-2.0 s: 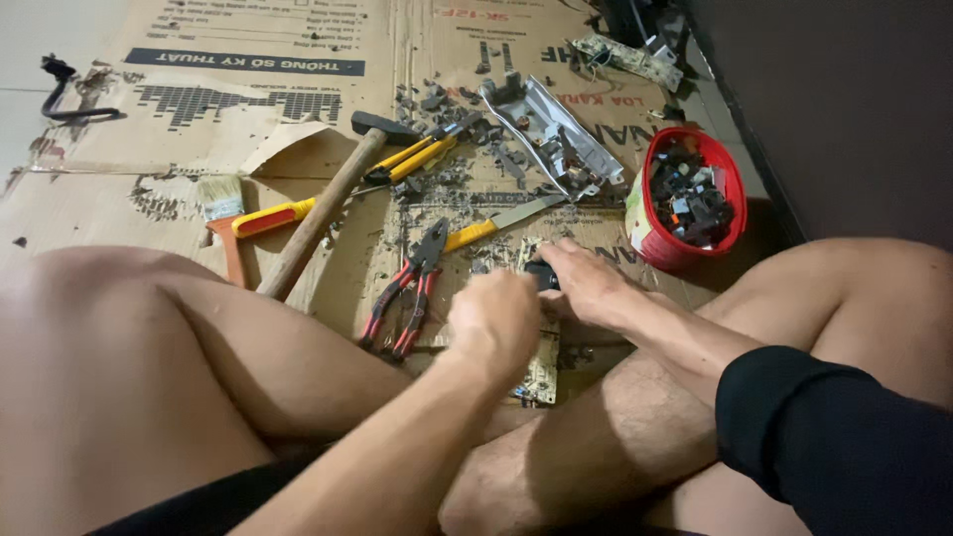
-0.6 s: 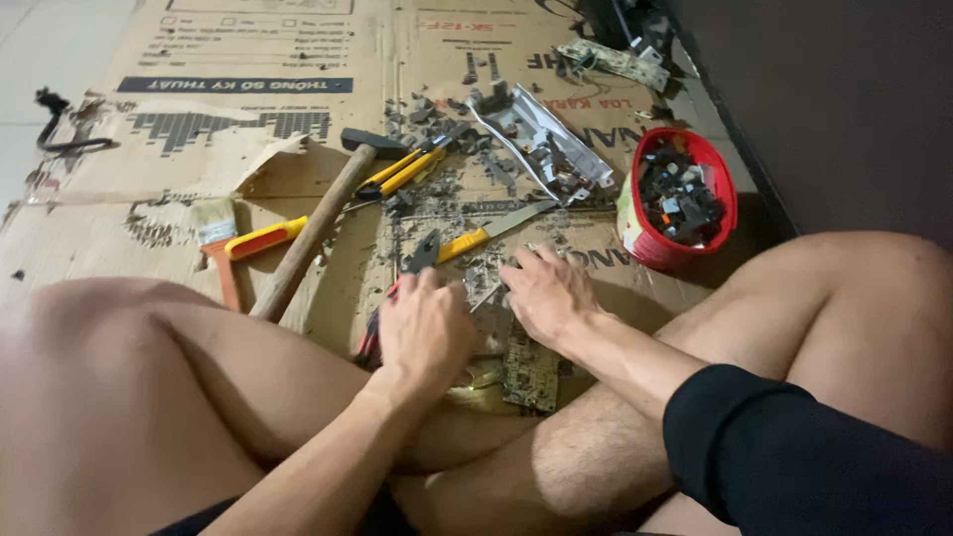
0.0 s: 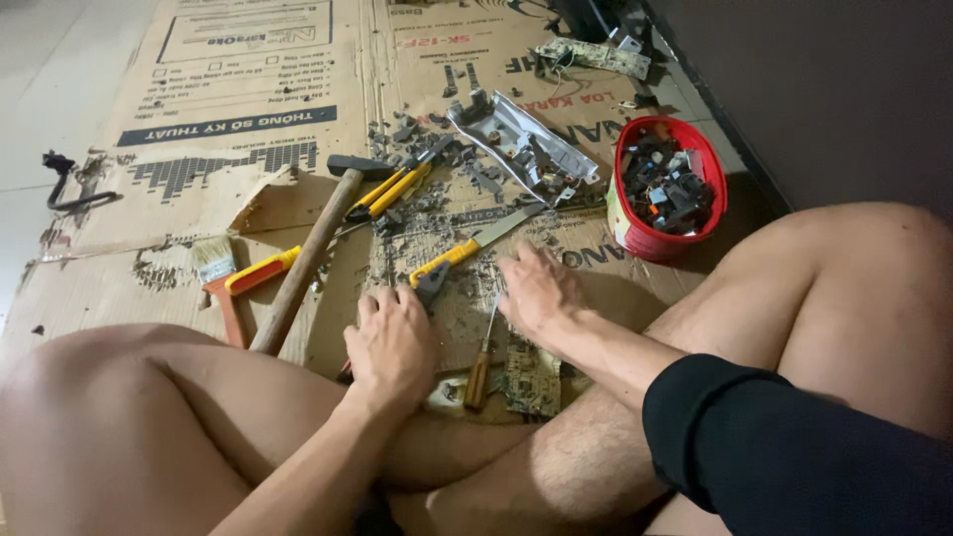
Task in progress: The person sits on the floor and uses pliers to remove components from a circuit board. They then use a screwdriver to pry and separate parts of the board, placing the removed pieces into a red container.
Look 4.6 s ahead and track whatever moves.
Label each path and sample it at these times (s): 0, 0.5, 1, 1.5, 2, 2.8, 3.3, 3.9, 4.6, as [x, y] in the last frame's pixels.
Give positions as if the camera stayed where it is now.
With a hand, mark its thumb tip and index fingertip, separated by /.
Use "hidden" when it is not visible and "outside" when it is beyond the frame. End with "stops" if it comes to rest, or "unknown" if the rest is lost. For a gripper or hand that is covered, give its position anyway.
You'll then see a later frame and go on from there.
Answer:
left hand: [416, 327]/[404, 304] [403, 343]/[393, 317] [413, 348]/[394, 320] [419, 344]/[396, 321] stops
right hand: [505, 292]/[502, 270] [504, 298]/[511, 287] [505, 298]/[512, 284] [510, 292]/[511, 279] [515, 294]/[511, 288] [511, 293]/[511, 292] [510, 289]/[510, 283] [510, 292]/[513, 289] [512, 295]/[515, 291]

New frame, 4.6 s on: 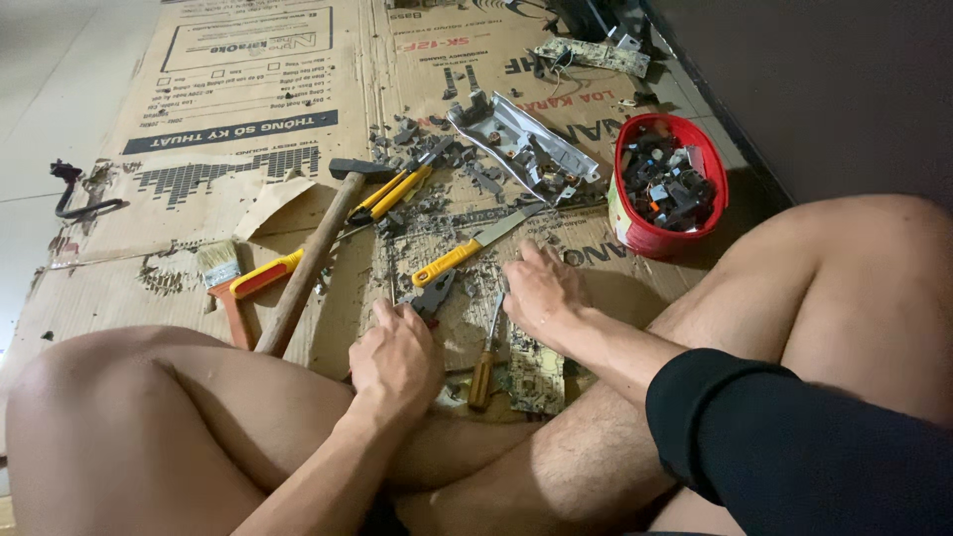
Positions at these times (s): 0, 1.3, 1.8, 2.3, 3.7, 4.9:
red and black pliers: [427, 304] [490, 307] [500, 312] [482, 312] [520, 347] [475, 273]
long beige and green circuit board: [535, 363] [535, 339] [537, 341] [537, 342] [547, 245] [523, 315]
left hand: [426, 350]/[398, 325] [469, 335]/[445, 334] [501, 347]/[470, 346] [463, 327]/[450, 334] [549, 309]/[545, 307] [457, 307]/[446, 295]
right hand: [514, 296]/[517, 292] [540, 318]/[542, 284] [540, 317]/[546, 279] [537, 317]/[540, 280] [517, 234]/[573, 205] [531, 229]/[535, 246]

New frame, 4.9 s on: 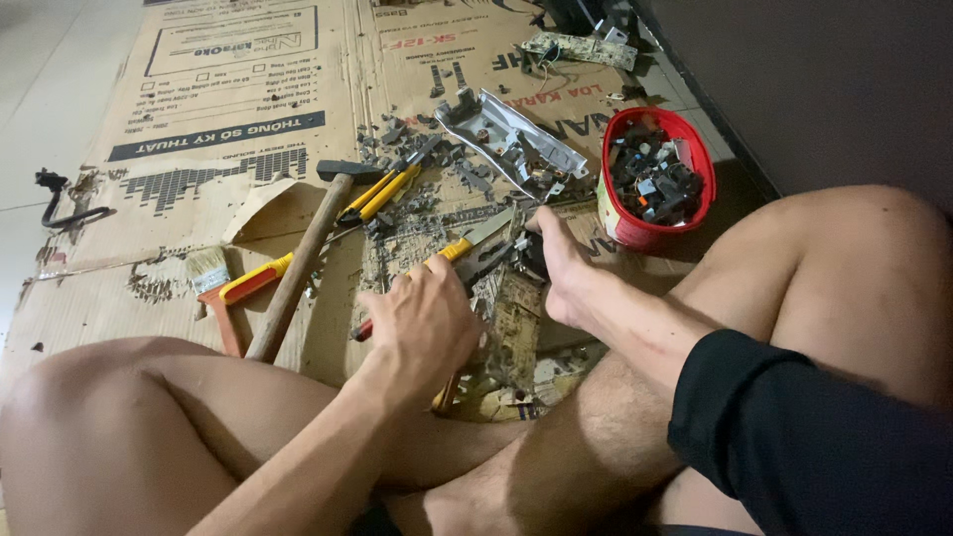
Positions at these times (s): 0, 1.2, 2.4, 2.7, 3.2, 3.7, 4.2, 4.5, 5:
red and black pliers: [465, 272] [444, 290] [445, 294] [436, 320] [463, 275] [459, 273] [427, 274] [394, 309] [368, 332]
long beige and green circuit board: [514, 313] [521, 320] [512, 327] [519, 323] [532, 333] [532, 333] [532, 333] [532, 333] [509, 310]
small electronic component: hidden hidden hidden hidden hidden [513, 269] [497, 272] [623, 156] hidden
left hand: [447, 307]/[436, 295] [418, 332]/[419, 299] [412, 315]/[415, 308] [475, 317]/[467, 328] [441, 298]/[436, 289] [411, 294]/[435, 259] [377, 306]/[402, 261] [368, 331]/[373, 299] [430, 342]/[414, 308]
right hand: [520, 227]/[525, 244] [513, 237]/[513, 255] [485, 247]/[501, 260] [495, 226]/[515, 244] [528, 221]/[498, 262] [499, 238]/[496, 264] [511, 253]/[501, 257] [641, 144]/[622, 136] [472, 300]/[522, 252]

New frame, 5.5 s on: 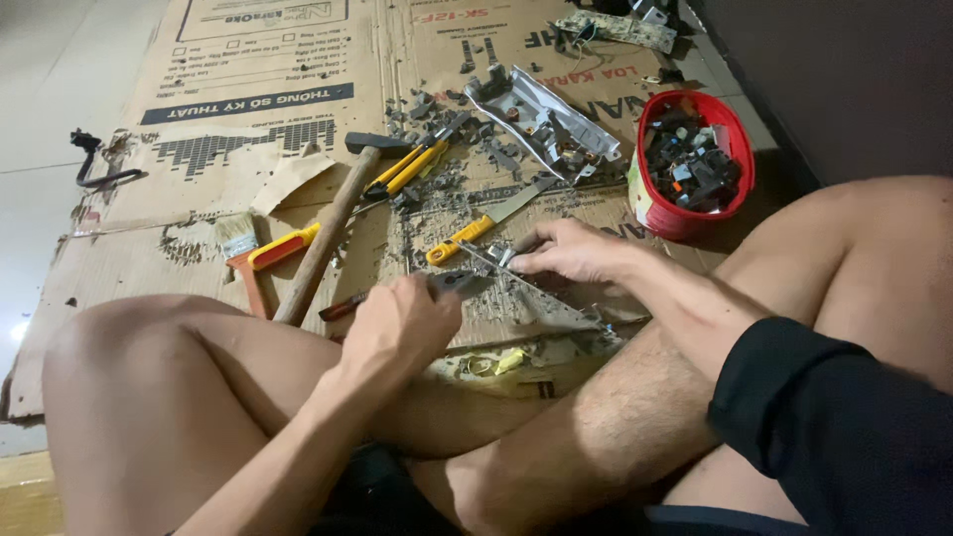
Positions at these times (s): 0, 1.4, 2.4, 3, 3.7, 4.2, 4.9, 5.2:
red and black pliers: [421, 290] [380, 303] stops
amber-handled screwdriver: hidden [477, 250] [460, 236] [460, 291] [460, 288] [482, 301] hidden hidden
long beige and green circuit board: [536, 296] [543, 284] [532, 282] [516, 278] [512, 274] [538, 293] [543, 289] [545, 284]
left hand: [455, 301]/[437, 314] [501, 305]/[497, 300] [456, 251]/[457, 250] [456, 315]/[463, 308] [456, 306]/[456, 300] [475, 318]/[482, 316] [476, 315]/[476, 327] [493, 337]/[486, 339]
right hand: [510, 268]/[515, 252] [501, 260]/[512, 250] [526, 249]/[536, 270] [561, 343]/[567, 282] [552, 288]/[487, 252] [524, 315]/[514, 277] [517, 313]/[525, 289] [526, 312]/[519, 291]

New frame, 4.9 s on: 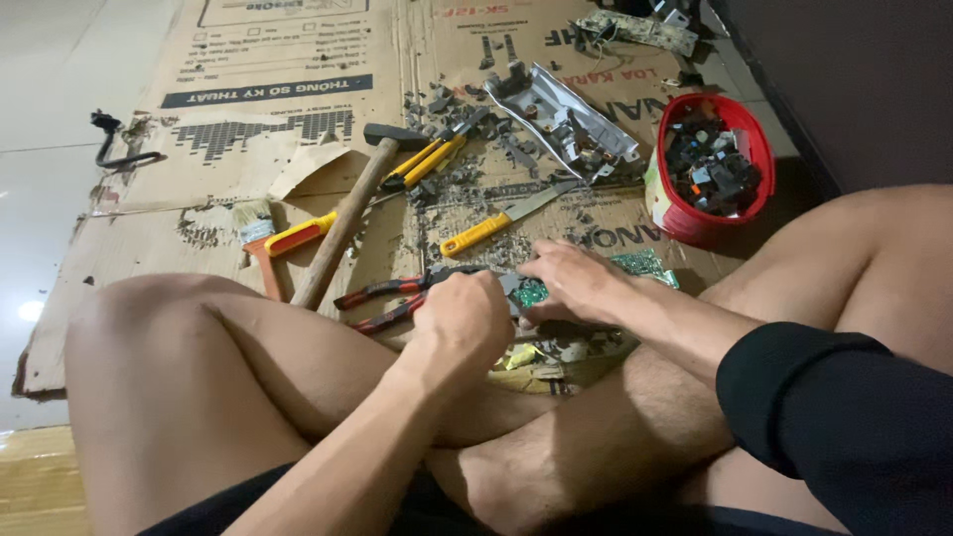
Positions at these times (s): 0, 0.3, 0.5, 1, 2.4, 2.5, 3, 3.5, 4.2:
long beige and green circuit board: [558, 286] [564, 281] [572, 283] [604, 277] [586, 286] [585, 285] [583, 285] [595, 280] [605, 278]
left hand: [491, 310]/[489, 321] [506, 332]/[498, 334] [495, 328]/[500, 314] [498, 303]/[502, 295] [496, 317]/[510, 317] [496, 319]/[513, 318] [500, 326]/[504, 336] [510, 319]/[518, 314] [515, 303]/[517, 294]
right hand: [527, 310]/[536, 287] [537, 310]/[530, 288] [533, 310]/[527, 283] [517, 294]/[530, 294] [521, 290]/[519, 281] [526, 297]/[519, 278] [535, 300]/[526, 286] [535, 291]/[528, 278] [524, 290]/[519, 279]

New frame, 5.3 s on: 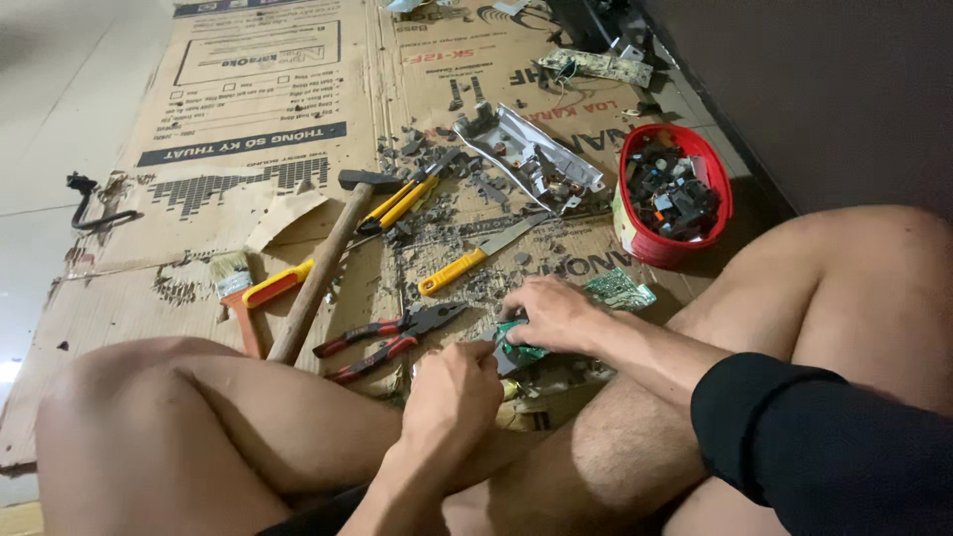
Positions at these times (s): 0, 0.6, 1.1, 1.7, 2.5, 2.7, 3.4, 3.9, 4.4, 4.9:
left hand: [481, 367]/[500, 376] [481, 376]/[480, 367] [487, 370]/[499, 371] [496, 368]/[508, 373] [488, 369]/[500, 386] [487, 370]/[502, 382] [487, 377]/[502, 376] [487, 378]/[500, 376] [482, 374]/[504, 375] [489, 371]/[505, 368]

